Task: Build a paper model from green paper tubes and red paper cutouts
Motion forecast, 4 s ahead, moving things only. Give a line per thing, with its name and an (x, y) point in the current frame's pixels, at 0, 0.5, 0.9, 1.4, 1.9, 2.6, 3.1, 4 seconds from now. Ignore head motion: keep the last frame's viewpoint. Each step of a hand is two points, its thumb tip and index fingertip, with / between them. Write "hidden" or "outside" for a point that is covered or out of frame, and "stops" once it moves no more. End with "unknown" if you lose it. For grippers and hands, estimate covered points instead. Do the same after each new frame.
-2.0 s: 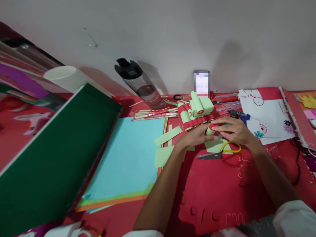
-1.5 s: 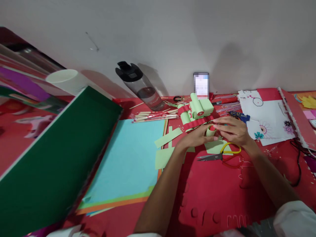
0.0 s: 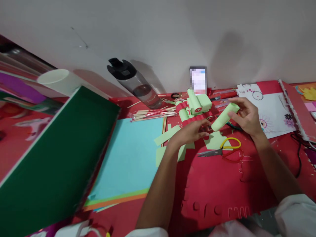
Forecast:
light green paper tube: (225, 117) (225, 133) (225, 135) (223, 134) (213, 122) (178, 126) (164, 135) (166, 136)
left hand: (208, 134)/(212, 129) (202, 138)/(205, 138) (202, 138)/(203, 139) (202, 139)/(204, 140) (195, 146)/(197, 145) (189, 155)/(190, 156) (188, 156)/(190, 156) (187, 157)/(189, 158)
right hand: (227, 112)/(227, 101) (232, 131)/(233, 129) (231, 138)/(228, 134) (227, 136)/(222, 133) (212, 128)/(208, 115) (178, 132)/(175, 120) (181, 135)/(174, 125) (214, 154)/(213, 150)

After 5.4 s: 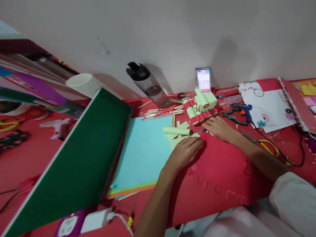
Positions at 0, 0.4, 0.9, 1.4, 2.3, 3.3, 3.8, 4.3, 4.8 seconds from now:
blue-grey pen: (203, 130) (204, 125) (205, 138) (206, 134) (215, 132) stops
small grey pen cap: hidden hidden (197, 139) (199, 142) hidden (189, 142) stops
left hand: (200, 146)/(205, 143) (202, 149)/(205, 146) (195, 141)/(199, 137) (200, 143)/(201, 146) (189, 141)/(192, 137) (199, 151)/(206, 145) stops
right hand: (209, 127)/(203, 126) (210, 127)/(202, 122) (201, 141)/(199, 139) (199, 138)/(200, 139) (208, 132)/(212, 133) (209, 138)/(210, 139) stops

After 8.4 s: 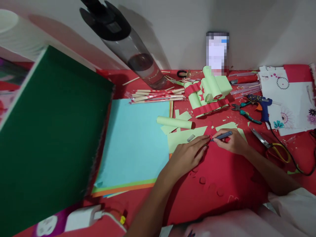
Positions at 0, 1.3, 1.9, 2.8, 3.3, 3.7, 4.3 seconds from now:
blue-grey pen: (222, 136) (221, 137) (221, 138) (223, 134) (221, 134) (221, 133) (218, 129)
left hand: (204, 146)/(210, 139) (199, 147)/(205, 140) (198, 147)/(205, 140) (198, 148)/(205, 139) (210, 151)/(211, 143) (213, 151)/(211, 139) (214, 155)/(212, 141)
right hand: (215, 138)/(214, 141) (214, 140)/(213, 140) (214, 140)/(213, 140) (217, 137)/(211, 137) (215, 137)/(211, 139) (214, 135)/(211, 138) (212, 131)/(211, 132)

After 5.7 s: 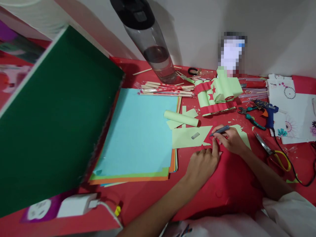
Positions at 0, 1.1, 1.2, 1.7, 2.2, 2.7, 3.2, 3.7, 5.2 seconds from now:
left hand: (217, 153)/(213, 141) (216, 150)/(214, 140) (216, 150)/(214, 141) (216, 151)/(215, 143) (216, 150)/(215, 143) (215, 149)/(215, 142) (215, 149)/(215, 143) (214, 149)/(215, 142) (197, 136)/(196, 136)
right hand: (214, 134)/(213, 135) (215, 132)/(214, 133) (214, 132)/(214, 133) (216, 129)/(216, 131) stops

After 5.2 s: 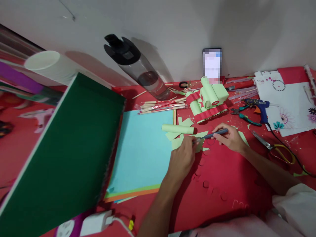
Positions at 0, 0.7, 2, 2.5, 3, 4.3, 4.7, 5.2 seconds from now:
red paper sheet with cutouts: (230, 176) (230, 176) (230, 176) (230, 176) (230, 176) (221, 111) (216, 112) (207, 108)
blue-grey pen: (215, 134) (214, 138) (221, 129) (222, 128) (222, 128) hidden hidden hidden
small grey pen cap: (196, 141) (203, 142) hidden hidden hidden hidden hidden hidden
left hand: (195, 142)/(195, 143) (198, 145)/(201, 145) (199, 139)/(197, 137) (203, 140)/(203, 136) (203, 149)/(207, 146) (194, 137)/(186, 136) (201, 139)/(197, 138) (198, 137)/(195, 132)
right hand: (213, 135)/(213, 133) (212, 140)/(212, 139) (216, 145)/(215, 132) (215, 146)/(218, 137) (219, 151)/(215, 139) (256, 90)/(258, 89) (252, 107)/(249, 96) (278, 155)/(265, 141)

